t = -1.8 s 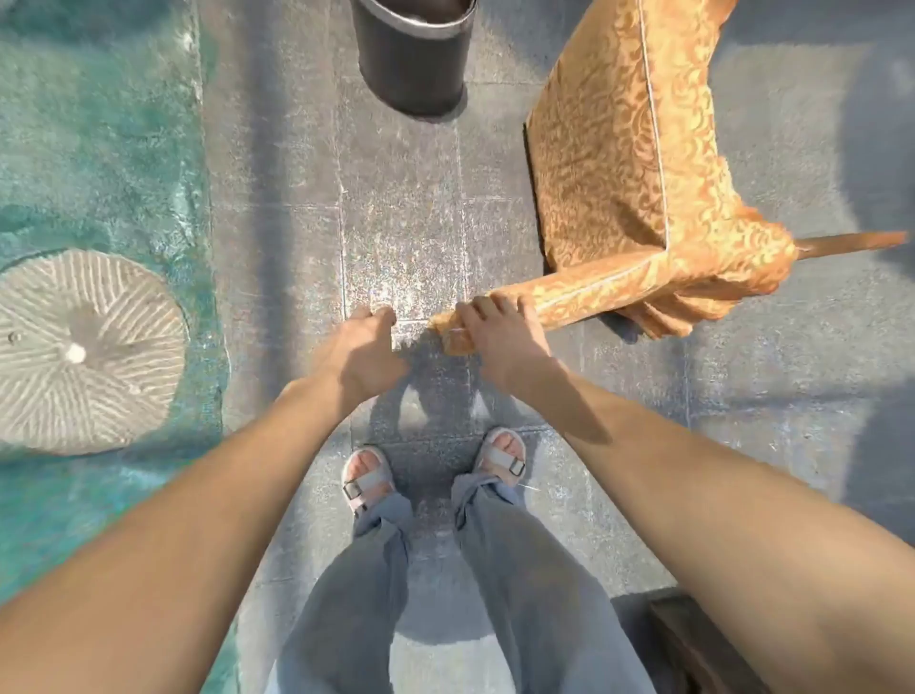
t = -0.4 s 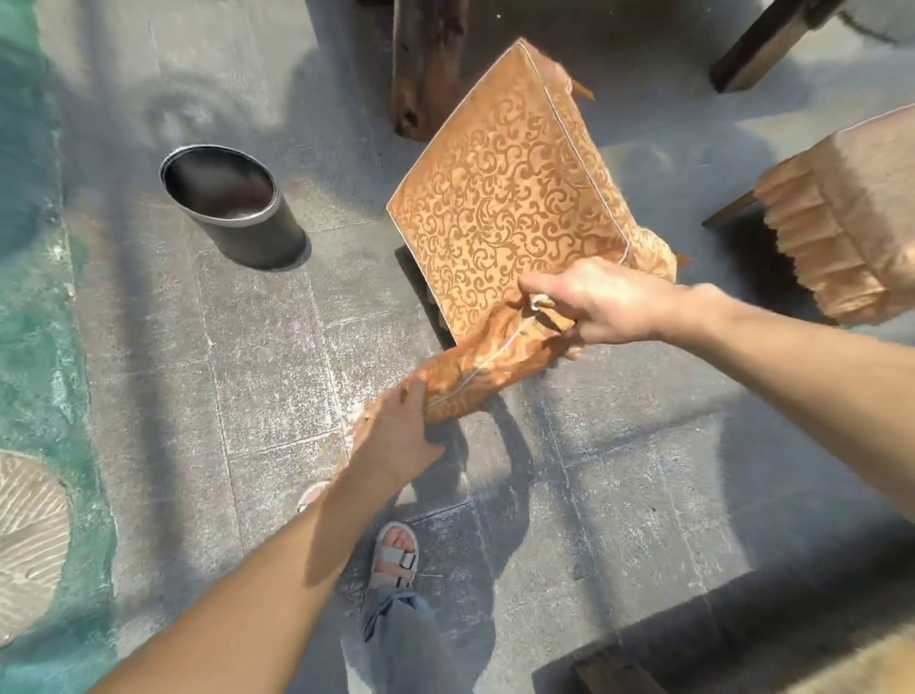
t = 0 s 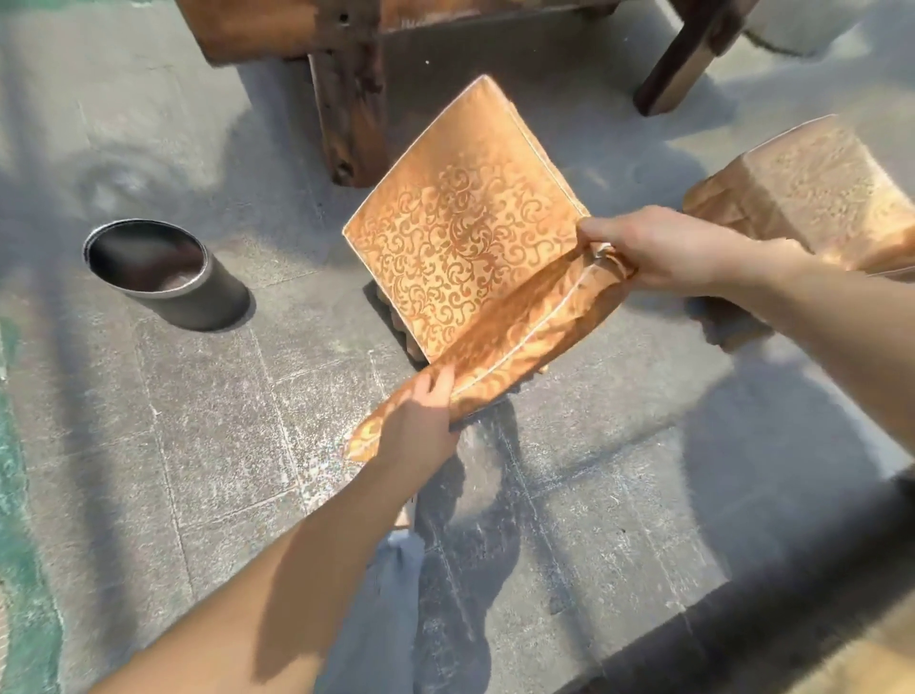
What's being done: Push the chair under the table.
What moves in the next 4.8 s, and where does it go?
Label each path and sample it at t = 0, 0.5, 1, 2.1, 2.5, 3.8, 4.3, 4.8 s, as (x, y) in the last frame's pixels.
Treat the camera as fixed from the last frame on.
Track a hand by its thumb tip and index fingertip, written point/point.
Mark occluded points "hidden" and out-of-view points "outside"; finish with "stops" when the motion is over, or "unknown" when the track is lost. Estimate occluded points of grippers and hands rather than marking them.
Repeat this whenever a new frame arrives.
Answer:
chair with orange patterned cover: (472, 272) (500, 253) (512, 232) (526, 215) (496, 172) (510, 142) (526, 150) (447, 137)
left hand: (452, 432)/(449, 363) (529, 347)/(553, 286) (615, 285)/(618, 233) (658, 182)/(666, 147) (605, 107)/(610, 77) outside (563, 12)/outside outside
right hand: (603, 299)/(597, 256) (659, 259)/(633, 233) (738, 188)/(703, 168) (759, 137)/(736, 118) (702, 67)/(676, 44) outside (675, 14)/outside outside

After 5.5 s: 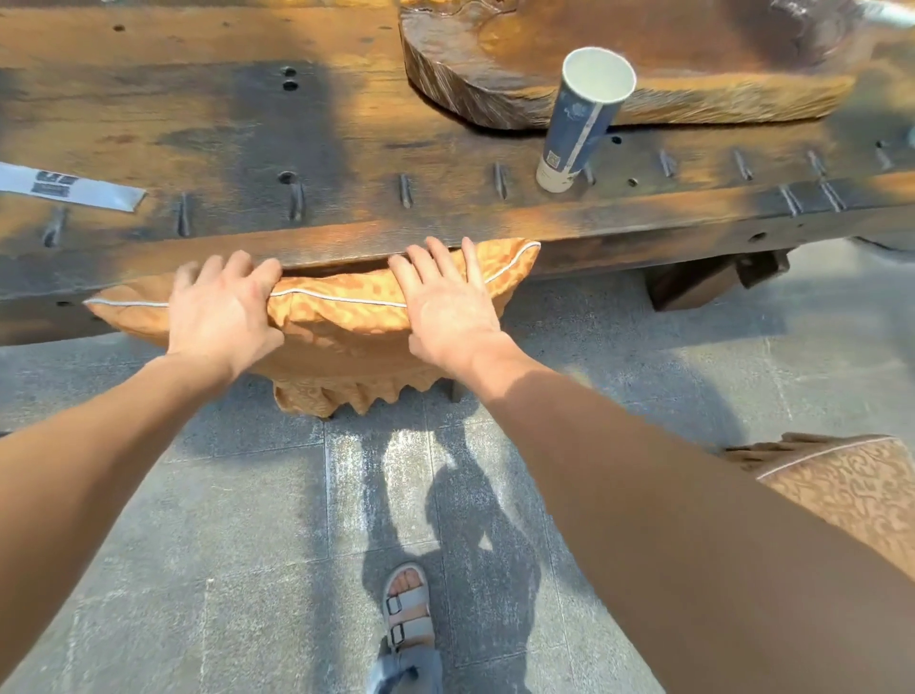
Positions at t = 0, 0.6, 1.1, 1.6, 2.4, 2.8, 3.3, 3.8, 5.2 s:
chair with orange patterned cover: (343, 326) (374, 326) stops
chair with orange patterned cover: (844, 486) (844, 486) (844, 486) (798, 570) (832, 599) (816, 588) (828, 572) (785, 515) (695, 330)
left hand: (260, 338)/(259, 295) (569, 576)/(550, 476) outside outside outside outside outside outside (786, 349)/(795, 312)
right hand: (422, 329)/(399, 252) (814, 607)/(784, 509) outside outside outside outside outside outside outside

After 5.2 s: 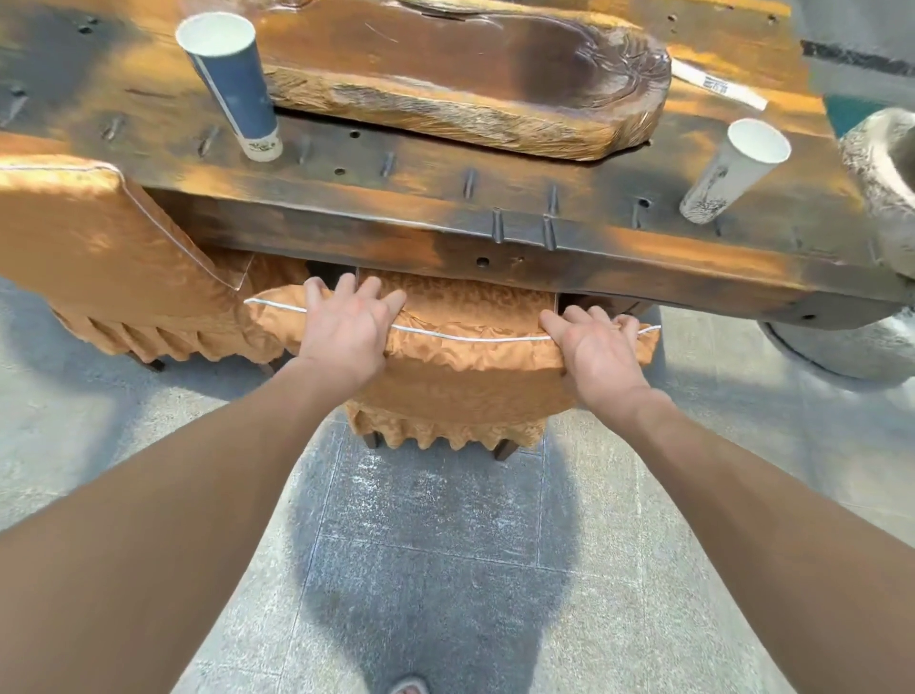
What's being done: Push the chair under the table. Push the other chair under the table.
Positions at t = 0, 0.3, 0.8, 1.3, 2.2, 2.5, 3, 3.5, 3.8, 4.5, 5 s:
chair with orange patterned cover: (455, 358) (458, 333) (459, 297) (466, 300) (498, 310) (498, 310) (498, 310) hidden hidden hidden hidden
left hand: (366, 349)/(388, 314) (376, 292)/(397, 264) (384, 254)/(404, 226) (421, 273)/(413, 233) (880, 208)/(859, 145) (897, 124)/(881, 58) outside outside outside outside outside
right hand: (595, 370)/(554, 341) (586, 319)/(551, 288) (582, 280)/(552, 252) (571, 280)/(541, 246) outside outside outside outside outside outside outside

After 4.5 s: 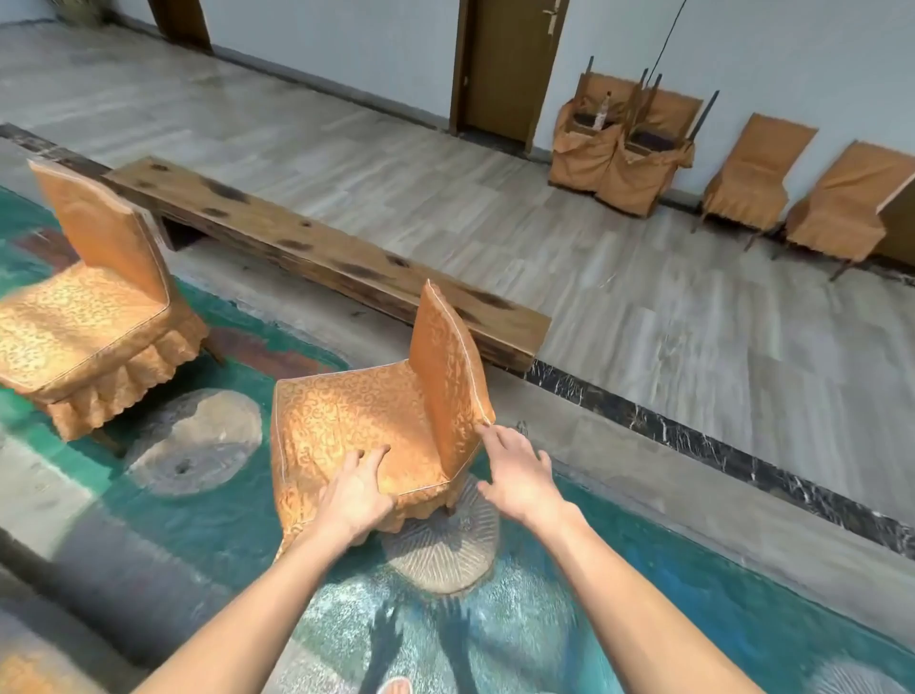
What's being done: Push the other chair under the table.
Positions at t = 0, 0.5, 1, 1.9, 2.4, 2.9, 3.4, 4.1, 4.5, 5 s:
chair with orange patterned cover: (386, 429) (386, 429) (386, 429) (393, 419) (388, 425) (373, 418) (314, 424) (210, 460) (161, 491) (97, 541)
left hand: (392, 501)/(386, 449) (466, 416)/(439, 385) (501, 386)/(460, 369) (484, 368)/(445, 384) (475, 378)/(454, 390) (456, 382)/(443, 376) (402, 375)/(380, 370) (288, 397)/(260, 395) (230, 411)/(201, 408) (121, 468)/(81, 477)
right hand: (483, 481)/(480, 422) (525, 366)/(506, 332) (535, 328)/(501, 294) (472, 301)/(438, 303) (448, 310)/(430, 320) (431, 310)/(420, 322) (360, 302)/(350, 315) (241, 323)/(226, 339) (162, 334)/(146, 356) (25, 401)/(11, 421)

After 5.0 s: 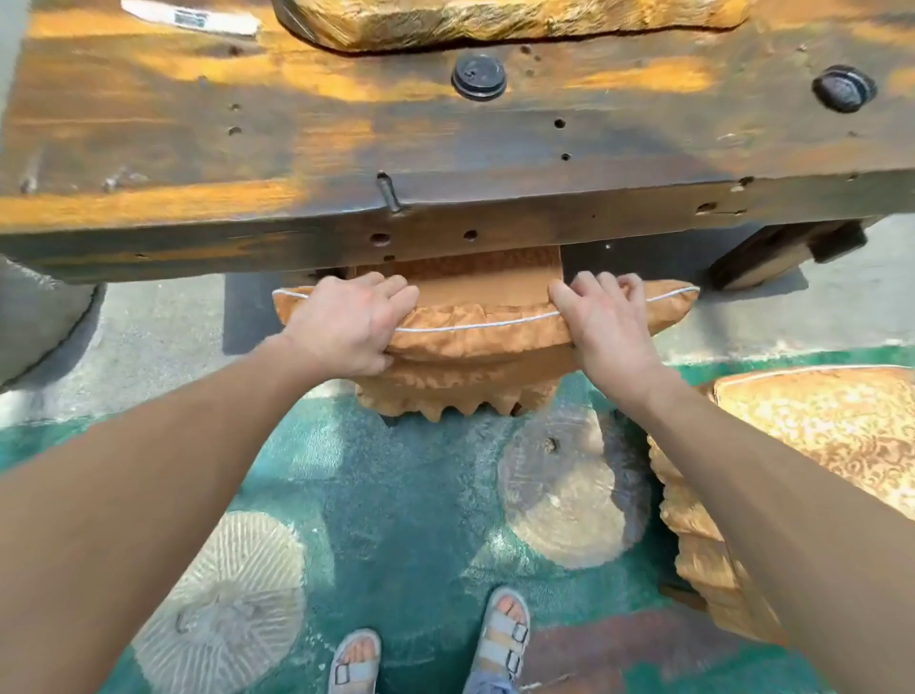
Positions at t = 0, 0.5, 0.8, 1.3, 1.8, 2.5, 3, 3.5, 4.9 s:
chair with orange patterned cover: (465, 329) (472, 276) (467, 279) (470, 280) (482, 290) stops
chair with orange patterned cover: (815, 458) (815, 458) (815, 458) (815, 458) (815, 458) (815, 458) (815, 458) (815, 458) (810, 518)
left hand: (385, 358)/(393, 315) (400, 270)/(404, 226) (400, 271)/(402, 225) (405, 266)/(409, 225) (493, 465)/(509, 377) outside outside outside outside
right hand: (599, 337)/(565, 307) (593, 240)/(556, 209) (594, 237)/(556, 207) (594, 245)/(561, 192) (719, 434)/(700, 347) outside outside outside outside

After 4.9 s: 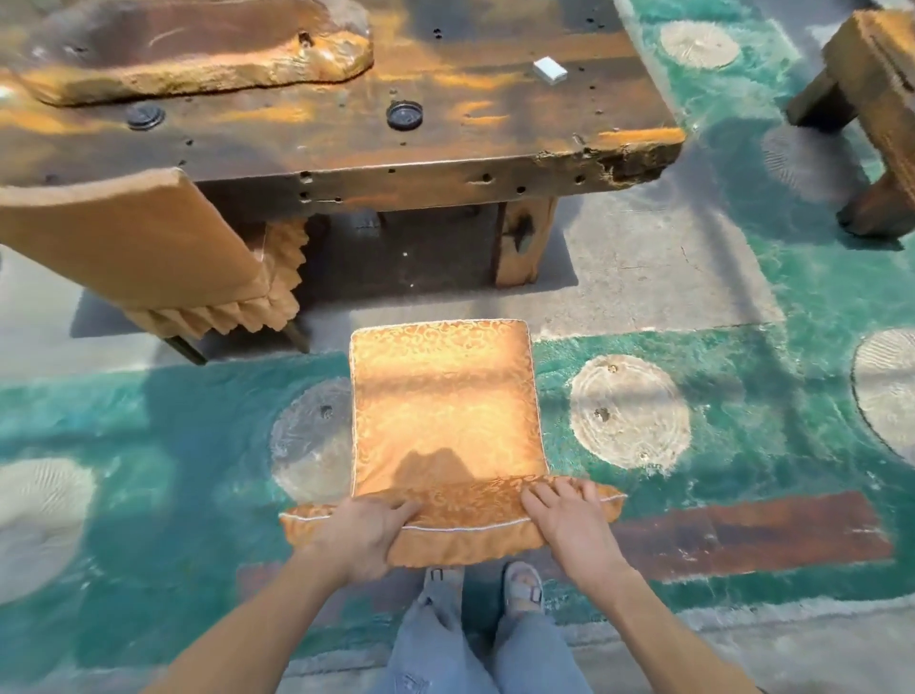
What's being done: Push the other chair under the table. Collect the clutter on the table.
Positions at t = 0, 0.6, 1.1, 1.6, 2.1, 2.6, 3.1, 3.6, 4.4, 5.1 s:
chair with orange patterned cover: (446, 444) (446, 434) (426, 340) (403, 280) (386, 241) (379, 227) (376, 221) (376, 213) (366, 178) (344, 125)
black plastic cup lid: (405, 116) (405, 116) (405, 116) (405, 116) (405, 116) (405, 116) (405, 116) (405, 116) (405, 116) (375, 114)
left hand: (391, 557)/(421, 509) (381, 554)/(403, 503) (359, 384)/(368, 355) (337, 270)/(346, 248) (316, 208)/(324, 183) (314, 197)/(325, 172) (316, 196)/(326, 167) (311, 195)/(325, 172) (324, 175)/(323, 180) (288, 111)/(300, 124)
right hand: (577, 570)/(532, 511) (568, 519)/(527, 488) (508, 360)/(484, 336) (470, 256)/(449, 234) (434, 200)/(419, 179) (430, 191)/(414, 168) (431, 188)/(414, 167) (431, 194)/(415, 169) (391, 147)/(393, 143) (387, 116)/(383, 116)

